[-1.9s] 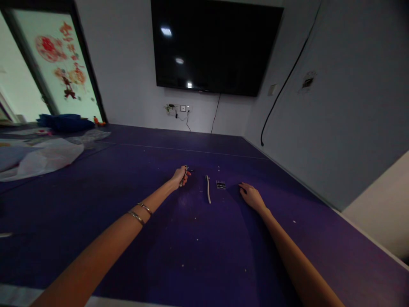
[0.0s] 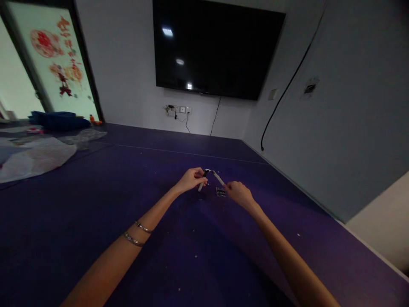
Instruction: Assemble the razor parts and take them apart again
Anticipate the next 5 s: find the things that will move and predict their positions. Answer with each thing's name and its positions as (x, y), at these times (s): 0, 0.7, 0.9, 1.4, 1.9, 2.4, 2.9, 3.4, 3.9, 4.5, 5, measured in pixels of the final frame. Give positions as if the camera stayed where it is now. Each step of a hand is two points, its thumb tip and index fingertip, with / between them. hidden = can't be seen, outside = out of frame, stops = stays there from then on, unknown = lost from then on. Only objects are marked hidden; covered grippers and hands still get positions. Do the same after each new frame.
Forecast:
white toothbrush: (223, 183) (229, 174) (228, 172) (229, 175) (229, 174) (227, 175) (240, 162) (232, 168) (226, 174) stops
right hand: (225, 186)/(227, 193) (243, 178)/(236, 175) (241, 177)/(234, 174) (240, 179)/(234, 174) (241, 179)/(235, 175) (239, 179)/(233, 175) (246, 168)/(240, 168) (237, 174)/(231, 167) (232, 178)/(224, 171) stops

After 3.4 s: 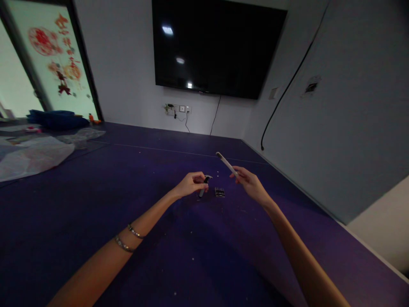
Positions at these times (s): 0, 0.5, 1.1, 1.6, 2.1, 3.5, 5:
white toothbrush: (231, 168) (225, 175) stops
right hand: (236, 174)/(230, 168) (231, 179)/(223, 171) (231, 179)/(222, 172) (232, 179)/(223, 172) stops

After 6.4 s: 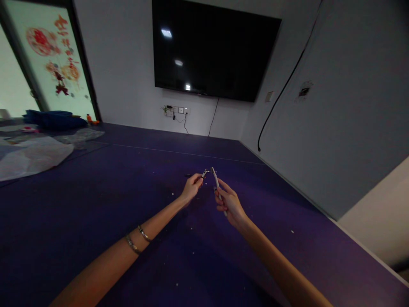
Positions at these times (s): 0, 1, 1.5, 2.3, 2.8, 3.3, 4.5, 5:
white toothbrush: (218, 185) (213, 191) (214, 187) (213, 187) (210, 191) (229, 169) (222, 177) (220, 178)
left hand: (203, 179)/(205, 178) (206, 180)/(206, 179) (207, 181)/(206, 180) (209, 182)/(207, 180) (208, 182)/(206, 181) (202, 175)/(206, 176) (208, 180)/(210, 182) (208, 180)/(212, 188)
right hand: (216, 190)/(216, 181) (211, 190)/(213, 181) (211, 188)/(213, 179) (210, 189)/(213, 180) (207, 190)/(211, 181) (231, 165)/(223, 178) (224, 173)/(224, 187) (223, 176)/(222, 188)

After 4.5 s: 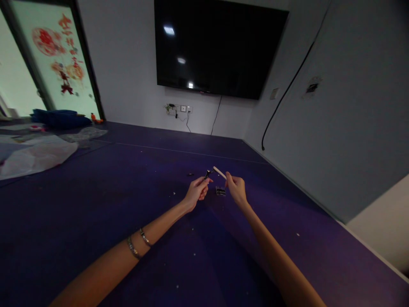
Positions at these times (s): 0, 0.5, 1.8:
right hand: (227, 173)/(227, 187) (226, 176)/(224, 188) (229, 171)/(223, 169)

